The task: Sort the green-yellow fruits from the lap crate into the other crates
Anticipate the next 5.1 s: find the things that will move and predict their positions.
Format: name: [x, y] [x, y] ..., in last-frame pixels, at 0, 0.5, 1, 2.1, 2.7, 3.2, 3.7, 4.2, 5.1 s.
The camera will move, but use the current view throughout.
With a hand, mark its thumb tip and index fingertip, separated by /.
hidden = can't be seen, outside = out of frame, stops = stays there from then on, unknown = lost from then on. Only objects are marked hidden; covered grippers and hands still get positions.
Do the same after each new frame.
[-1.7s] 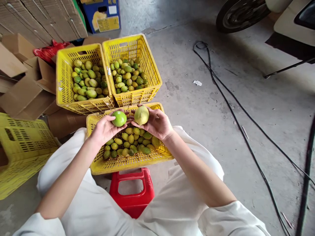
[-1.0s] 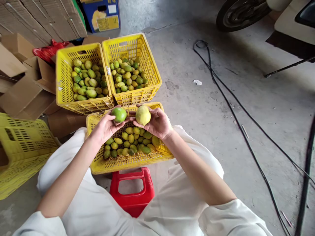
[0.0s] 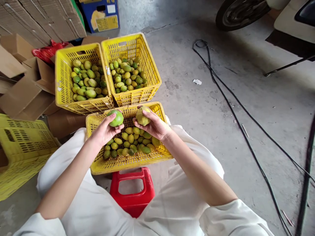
round bright green fruit: [116, 118] [122, 120] [117, 120] [116, 122] [117, 123] [116, 119] [121, 118] [115, 122] [120, 118]
small yellowish fruit: [143, 116] [146, 111] [147, 113] [151, 113] [145, 118] [143, 115] [139, 116] [142, 119] [141, 116]
left hand: [118, 113]/[120, 113] [120, 119]/[125, 114] [113, 118]/[120, 110] [122, 120]/[121, 113] [124, 118]/[121, 117] [119, 112]/[122, 112] [117, 113]/[121, 110] [118, 112]/[121, 116] [118, 116]/[122, 111]
right hand: [141, 111]/[141, 108] [146, 105]/[144, 106] [147, 109]/[146, 106] [149, 108]/[148, 105] [141, 114]/[140, 110] [142, 110]/[140, 105] [137, 116]/[138, 108] [136, 117]/[140, 112] [145, 112]/[142, 108]

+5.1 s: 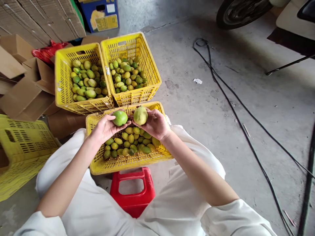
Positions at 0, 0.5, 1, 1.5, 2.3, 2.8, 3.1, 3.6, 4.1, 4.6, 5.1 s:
round bright green fruit: [120, 118] [117, 119] [115, 117] [114, 116] [120, 117] [120, 119] [122, 123] [123, 120] [120, 123] [120, 125] [121, 122]
left hand: [117, 116]/[122, 111] [118, 115]/[119, 112] [115, 107]/[116, 111] [110, 111]/[116, 109] [116, 114]/[121, 109] [117, 114]/[121, 111] [125, 118]/[125, 118] [123, 116]/[125, 114] [120, 114]/[125, 115] [124, 116]/[126, 119] [121, 116]/[122, 115]
right hand: [145, 112]/[141, 108] [143, 107]/[142, 108] [143, 112]/[140, 107] [141, 111]/[142, 107] [140, 114]/[140, 109] [141, 113]/[138, 109] [135, 119]/[132, 113] [136, 119]/[137, 111] [138, 114]/[137, 113] stops

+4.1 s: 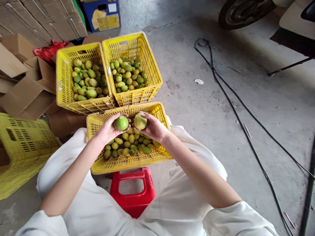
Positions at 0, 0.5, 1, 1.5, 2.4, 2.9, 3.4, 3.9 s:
round bright green fruit: [121, 123] [121, 125] [121, 122] [120, 119] [120, 123] [119, 119] [114, 125] [101, 120]
small yellowish fruit: [140, 121] [142, 121] [141, 119] [140, 120] [144, 118] [140, 117] [140, 130] [106, 102]
left hand: [121, 114]/[126, 115] [125, 116]/[127, 119] [122, 116]/[123, 115] [118, 114]/[123, 112] [125, 117]/[126, 118] [117, 115]/[122, 112] [117, 120]/[116, 118] [88, 113]/[88, 114]
right hand: [139, 114]/[138, 113] [136, 116]/[138, 115] [138, 115]/[138, 113] [142, 117]/[141, 112] [139, 114]/[140, 110] [144, 116]/[140, 107] [135, 125]/[135, 123] [109, 99]/[109, 98]

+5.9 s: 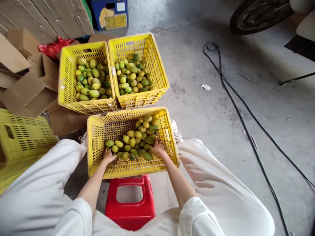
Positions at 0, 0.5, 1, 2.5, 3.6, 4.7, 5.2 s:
pale green-yellow fruit: hidden hidden [114, 152] [118, 138] [114, 136] [114, 143] [114, 142]
large bumpy yellow-green fruit: hidden hidden [154, 145] [158, 144] [153, 135] [145, 137] [151, 140]
left hand: [117, 152]/[114, 149] [117, 155]/[114, 152] [121, 154]/[118, 152] [122, 152]/[122, 125] [110, 133]/[118, 126] [118, 142]/[120, 131] [117, 140]/[120, 132]
right hand: [150, 147]/[157, 139] [150, 149]/[156, 140] [150, 148]/[154, 143] [157, 141]/[149, 129] [158, 129]/[150, 127] [153, 132]/[143, 127] [153, 128]/[146, 129]

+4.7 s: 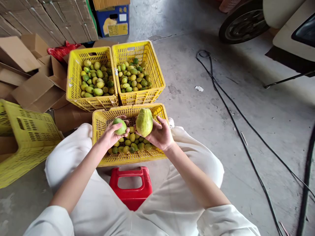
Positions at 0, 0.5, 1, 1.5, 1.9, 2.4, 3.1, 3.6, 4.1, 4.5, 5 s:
pale green-yellow fruit: [119, 127] [119, 125] [122, 126] [123, 126] [126, 129] [123, 129] [125, 129] [126, 133] [126, 128] [129, 125] [126, 124]
large bumpy yellow-green fruit: [144, 123] [149, 125] [150, 127] [146, 123] [149, 133] [152, 133] [146, 129] [146, 130] [145, 125] [149, 122] [146, 124]
left hand: [123, 124]/[124, 118] [122, 122]/[123, 119] [123, 124]/[121, 118] [121, 123]/[125, 116] [121, 125]/[128, 120] [122, 124]/[126, 121] [120, 125]/[127, 120] [125, 128]/[130, 126] [126, 120]/[130, 122] [128, 123]/[129, 119] [123, 120]/[128, 114]
right hand: [151, 118]/[143, 115] [151, 115]/[145, 117] [150, 119]/[144, 119] [152, 119]/[145, 116] [154, 127]/[146, 125] [154, 128]/[145, 127] [150, 124]/[142, 124] [147, 125]/[141, 122] [148, 124]/[142, 121] [155, 117]/[146, 116] [149, 118]/[143, 119]

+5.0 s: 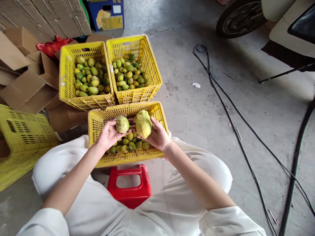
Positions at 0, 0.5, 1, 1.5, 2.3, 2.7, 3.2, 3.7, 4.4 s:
pale green-yellow fruit: [122, 125] [122, 125] [122, 129] [121, 127] [122, 124] [119, 125] [120, 124] [116, 120] [119, 126]
large bumpy yellow-green fruit: [143, 124] [144, 127] [142, 129] [144, 127] [145, 126] [144, 127] [143, 127] [148, 119] [144, 125]
left hand: [119, 120]/[124, 114] [119, 120]/[124, 116] [122, 123]/[126, 119] [123, 122]/[125, 119] [117, 118]/[122, 117] [120, 117]/[122, 118] [124, 123]/[123, 118] [116, 117]/[117, 114] [122, 124]/[124, 117]
right hand: [146, 118]/[140, 118] [144, 121]/[141, 118] [143, 126]/[137, 122] [147, 121]/[141, 121] [146, 118]/[139, 120] [144, 120]/[139, 120] [145, 122]/[140, 120] [157, 119]/[148, 111] [149, 122]/[142, 118]

